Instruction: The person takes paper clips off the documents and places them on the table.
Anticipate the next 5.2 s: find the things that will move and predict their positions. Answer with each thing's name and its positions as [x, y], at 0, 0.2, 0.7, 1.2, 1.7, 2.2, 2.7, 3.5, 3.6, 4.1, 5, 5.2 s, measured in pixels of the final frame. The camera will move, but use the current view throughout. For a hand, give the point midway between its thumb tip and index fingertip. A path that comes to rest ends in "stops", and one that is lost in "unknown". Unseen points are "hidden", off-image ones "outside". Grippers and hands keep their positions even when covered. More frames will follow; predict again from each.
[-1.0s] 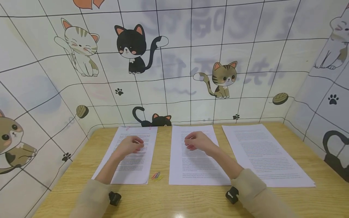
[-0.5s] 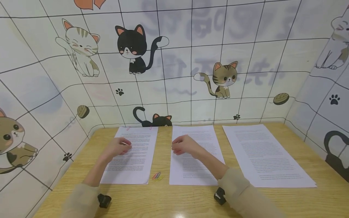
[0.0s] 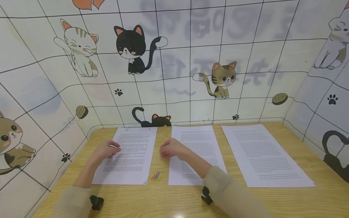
stack of printed white pages: [129, 155] [129, 155] [129, 155] [128, 156] [127, 156] [125, 156] [123, 154] [131, 146] [134, 146] [148, 143] [172, 145] [177, 146]
pink paper clip: [127, 129] [127, 129] [127, 129] [125, 130] [124, 132] [123, 128] [118, 120] [123, 109] [124, 108] [133, 105] [157, 108] [161, 106]
pink paper clip: [149, 128] [149, 128] [149, 128] [149, 129] [148, 130] [147, 130] [145, 121] [151, 108] [153, 107] [164, 101] [187, 106] [194, 105]
left hand: [121, 149] [118, 149] [109, 150] [108, 154] [106, 153] [106, 152] [104, 151] [112, 144] [114, 143] [127, 143] [150, 144] [154, 144]
right hand: [162, 151] [159, 151] [154, 151] [153, 150] [151, 150] [149, 153] [149, 152] [158, 146] [161, 145] [175, 141] [200, 140] [204, 141]

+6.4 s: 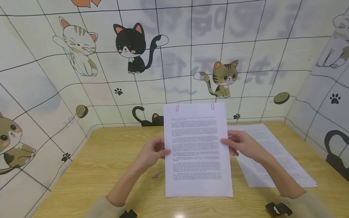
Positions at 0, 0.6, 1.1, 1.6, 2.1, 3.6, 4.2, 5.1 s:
stack of printed white pages: [197, 148] [199, 153] [199, 155] [199, 157] [199, 161] [201, 162] [204, 158] [203, 158]
pink paper clip: [177, 107] [180, 111] [178, 117] [174, 122] [172, 127] [163, 125] [164, 124] [160, 142]
pink paper clip: [213, 106] [217, 110] [216, 113] [213, 116] [209, 118] [210, 118] [216, 113] [214, 114]
left hand: [172, 150] [174, 152] [170, 134] [172, 123] [174, 126] [164, 120] [165, 119] [163, 137]

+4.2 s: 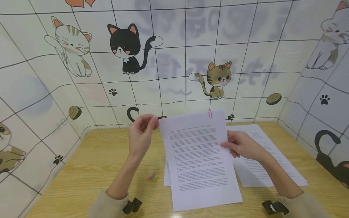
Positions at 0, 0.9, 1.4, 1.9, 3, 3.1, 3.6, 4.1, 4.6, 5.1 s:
pink paper clip: [158, 124] [155, 143] [154, 152] [156, 162] [158, 172] stops
pink paper clip: [210, 114] [209, 114] [209, 114] [208, 114] [208, 114] [208, 114] [209, 115] [207, 116] [207, 119] [205, 121]
left hand: [159, 120] [158, 138] [157, 148] [159, 158] [162, 169] [161, 169] [163, 161] [169, 149] [175, 138] [183, 129]

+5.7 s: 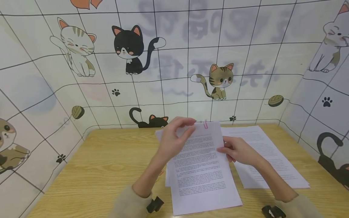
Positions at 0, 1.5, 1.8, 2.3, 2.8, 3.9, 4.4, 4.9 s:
pink paper clip: [206, 125] [205, 129] [204, 126] [193, 126] [182, 133] [162, 154] [158, 163] [158, 170]
left hand: [197, 125] [207, 127] [203, 123] [196, 124] [185, 130] [165, 152] [161, 161] [160, 167]

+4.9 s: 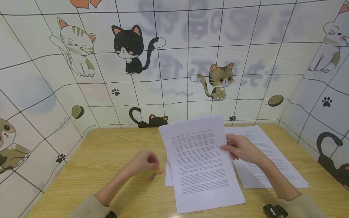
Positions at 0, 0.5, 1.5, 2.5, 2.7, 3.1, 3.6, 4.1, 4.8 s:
stack of printed white pages: [200, 162] [200, 162] [200, 158] [197, 147] [195, 145] [190, 142] [179, 141] [164, 139] [145, 140]
left hand: [159, 167] [159, 169] [167, 152] [172, 147] [170, 145] [165, 142] [155, 139] [140, 137] [122, 135]
right hand: [222, 147] [222, 147] [222, 145] [223, 139] [224, 139] [219, 142] [208, 141] [192, 137] [173, 139]

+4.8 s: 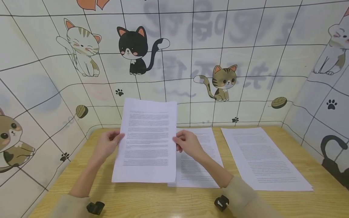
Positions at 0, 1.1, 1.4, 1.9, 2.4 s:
stack of printed white pages: [148, 140] [125, 153] [124, 154] [123, 158] [123, 157]
left hand: [126, 134] [106, 143] [105, 146] [104, 149] [102, 150]
right hand: [176, 140] [151, 151] [150, 153] [148, 156] [148, 156]

